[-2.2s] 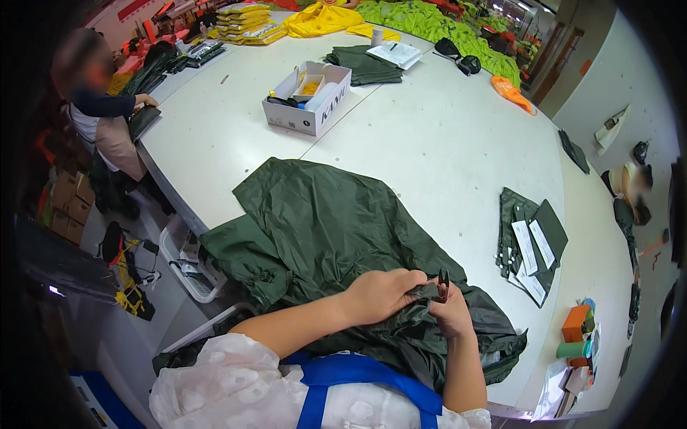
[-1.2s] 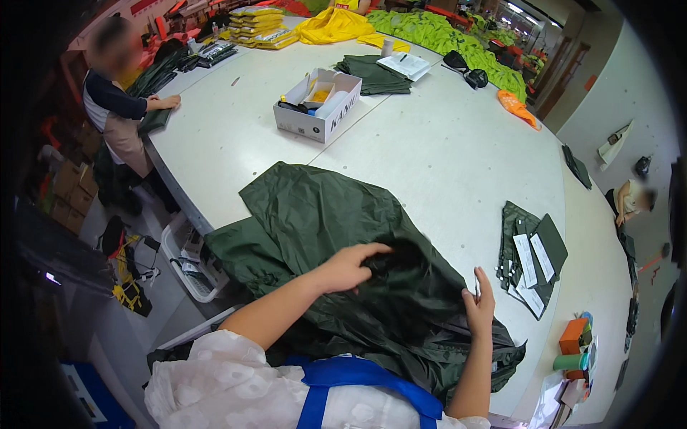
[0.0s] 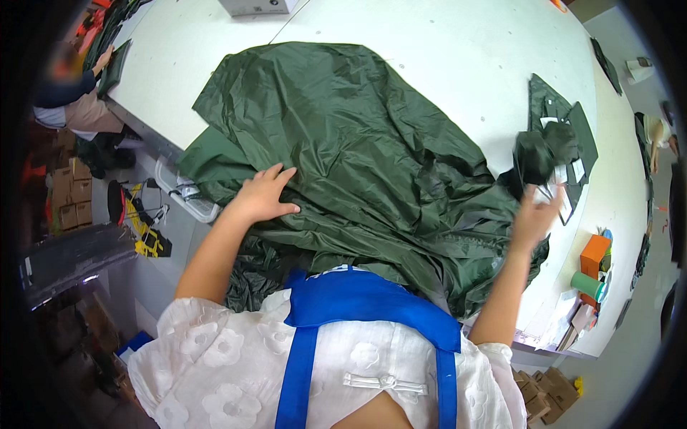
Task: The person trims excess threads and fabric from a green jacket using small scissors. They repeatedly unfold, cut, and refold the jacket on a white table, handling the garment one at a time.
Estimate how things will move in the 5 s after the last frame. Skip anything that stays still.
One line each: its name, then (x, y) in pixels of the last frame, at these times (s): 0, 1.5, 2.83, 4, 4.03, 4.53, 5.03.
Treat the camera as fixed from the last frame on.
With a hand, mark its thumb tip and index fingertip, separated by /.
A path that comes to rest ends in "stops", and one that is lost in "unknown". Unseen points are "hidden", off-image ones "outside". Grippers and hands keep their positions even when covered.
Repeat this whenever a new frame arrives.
dark green jacket: (360, 172) (317, 181) (324, 168) (421, 168) (419, 172) (379, 167) (376, 164)
small thread scissors: (543, 194) (372, 234) (422, 66) hidden hidden (355, 191) (354, 201)
left hand: (296, 204)/(292, 166) (325, 205)/(318, 160) (272, 194)/(268, 181) (291, 196)/(288, 189) (295, 197)/(292, 190) (317, 182)/(295, 147) (317, 181)/(318, 173)
right hand: (531, 187)/(545, 178) (369, 239)/(366, 226) (415, 93)/(414, 89) (642, 194)/(640, 187) (630, 178)/(628, 169) (351, 203)/(346, 194) (343, 211)/(337, 204)

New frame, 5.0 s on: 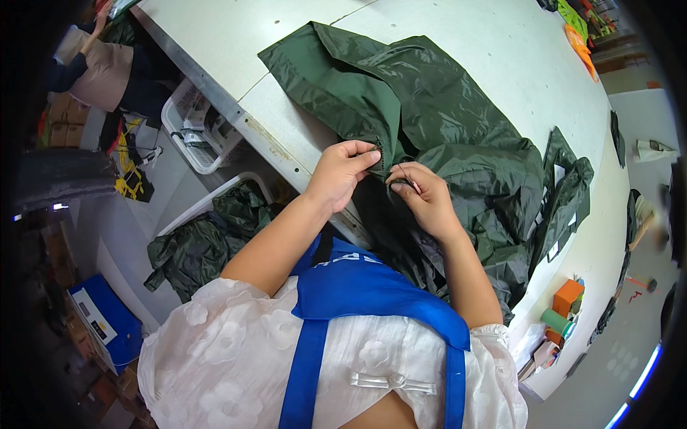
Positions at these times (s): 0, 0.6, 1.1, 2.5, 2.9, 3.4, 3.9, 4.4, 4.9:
dark green jacket: (440, 156) (434, 160) (439, 156) (431, 173) (441, 185) (501, 209) (451, 192) (447, 195) (429, 181)
small thread scissors: (411, 182) (454, 178) (451, 181) (478, 264) (536, 264) hidden hidden hidden hidden
left hand: (379, 153)/(377, 147) (390, 169)/(391, 165) (409, 187)/(413, 185) (216, 62)/(229, 60) (372, 175)/(367, 150) (456, 19)/(449, 25) (434, 55)/(441, 39) (391, 88)/(408, 51) (356, 80)/(385, 46)
right hand: (398, 188)/(394, 180) (427, 186)/(424, 183) (430, 185)/(439, 188) (469, 275)/(463, 249) (529, 254)/(537, 259) (601, 288)/(604, 280) (459, 276)/(466, 268) (482, 326)/(484, 322) (497, 345)/(498, 343)

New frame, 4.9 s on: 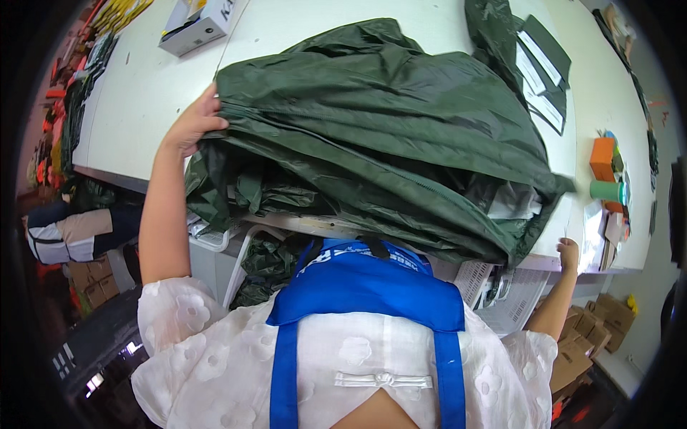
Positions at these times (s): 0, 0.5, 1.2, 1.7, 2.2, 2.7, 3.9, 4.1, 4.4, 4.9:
dark green jacket: (370, 139) (354, 142) (347, 133) (384, 148) (362, 156) (364, 147) (360, 144) (361, 146) (360, 144) (353, 156)
small thread scissors: hidden hidden hidden hidden hidden (366, 122) (397, 155) (366, 154) (362, 156) (481, 146)
left hand: (224, 125)/(231, 78) (238, 124)/(256, 66) (201, 37)/(200, 3) (289, 8)/outside (311, 117)/(291, 83) (294, 104)/(290, 99) (290, 133)/(309, 123) (291, 139)/(311, 128) (290, 147)/(309, 133) (257, 191)/(248, 184)
right hand: (559, 243)/(560, 239) (286, 118)/(307, 122) (522, 179)/(525, 190) (550, 205)/(553, 209) (383, 133)/(392, 115) (348, 130)/(356, 116) (383, 165)/(392, 145) (366, 167)/(366, 143) (360, 168)/(357, 146) (468, 139)/(472, 131)

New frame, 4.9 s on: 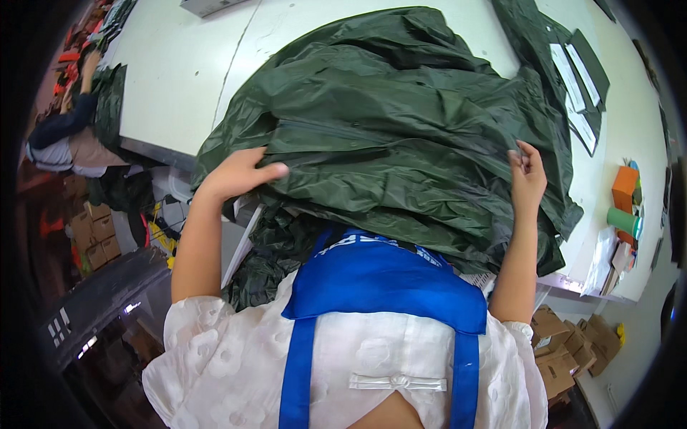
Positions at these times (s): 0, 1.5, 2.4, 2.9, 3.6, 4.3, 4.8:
dark green jacket: (392, 145) (428, 130) (434, 138) (398, 132) (391, 142) (366, 147) (376, 149)
small thread scissors: (524, 161) hidden hidden (459, 155) (469, 156) (338, 207) (388, 160)
left hand: (284, 169)/(274, 159) (476, 177)/(475, 172) (405, 155)/(404, 149) (351, 135)/(349, 134) (290, 132)/(291, 124) (315, 203)/(321, 196) (299, 158)/(305, 157)
right hand: (512, 151)/(517, 143) (526, 200)/(531, 204) (549, 216)/(553, 219) (453, 160)/(462, 154) (458, 161)/(470, 159) (339, 199)/(319, 180) (380, 168)/(378, 158)

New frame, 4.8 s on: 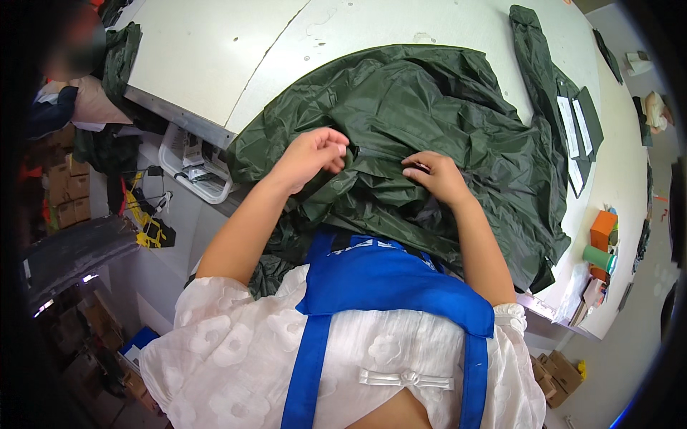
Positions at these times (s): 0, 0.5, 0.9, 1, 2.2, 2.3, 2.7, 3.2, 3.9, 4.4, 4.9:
dark green jacket: (408, 156) (416, 153) (416, 138) (419, 137) (383, 171) (383, 169) (376, 169) (384, 157) (378, 155) (376, 155) (372, 156)
small thread scissors: (419, 167) (423, 154) hidden hidden (352, 163) (349, 165) (420, 173) (418, 167) (411, 189) (414, 200) (426, 195)
left hand: (344, 144)/(348, 146) (356, 122)/(358, 122) (346, 108)/(354, 100) (348, 117)/(355, 107) (362, 95)/(367, 77) (361, 97)/(366, 80) (371, 142)/(374, 119) (360, 133)/(359, 119) (376, 163)/(366, 151) (374, 175)/(360, 165) (384, 204)/(376, 178)
right hand: (411, 173)/(410, 164) (423, 156)/(421, 146) (406, 143)/(416, 142) (404, 146)/(416, 145) (365, 156)/(353, 147) (363, 163)/(355, 156) (404, 168)/(389, 150) (415, 164)/(402, 147) (401, 173)/(400, 165) (399, 177)/(404, 171) (416, 188)/(408, 184)

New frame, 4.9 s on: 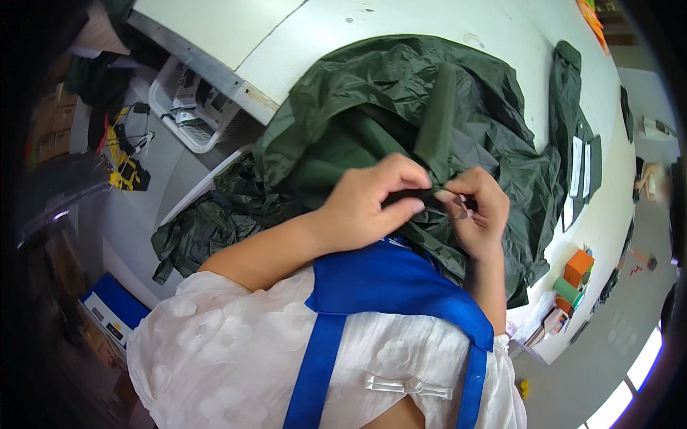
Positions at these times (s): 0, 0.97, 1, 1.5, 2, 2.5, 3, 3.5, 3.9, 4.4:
dark green jacket: (419, 150) (401, 158) (401, 158) (409, 176) (416, 165) (422, 161) (424, 164) (437, 151) stops
small thread scissors: (462, 206) (425, 146) (431, 138) (455, 102) (445, 142) (436, 139) (415, 144) (456, 121) (429, 139) (469, 144)
left hand: (420, 205)/(421, 176) (328, 104)/(325, 84) (329, 106)/(315, 75) (371, 140)/(390, 134) (374, 113)/(389, 121) (386, 112)/(398, 122) (390, 115)/(401, 127) (363, 117)/(372, 129) (383, 116)/(391, 133) (375, 133)/(375, 138)
right hand: (451, 196)/(449, 190) (442, 156)/(422, 127) (438, 151)/(422, 126) (430, 132)/(432, 124) (446, 154)/(456, 121) (449, 153)/(454, 128) (436, 157)/(438, 137) (462, 134)/(478, 110) (442, 151)/(452, 132) (470, 143)/(487, 120)

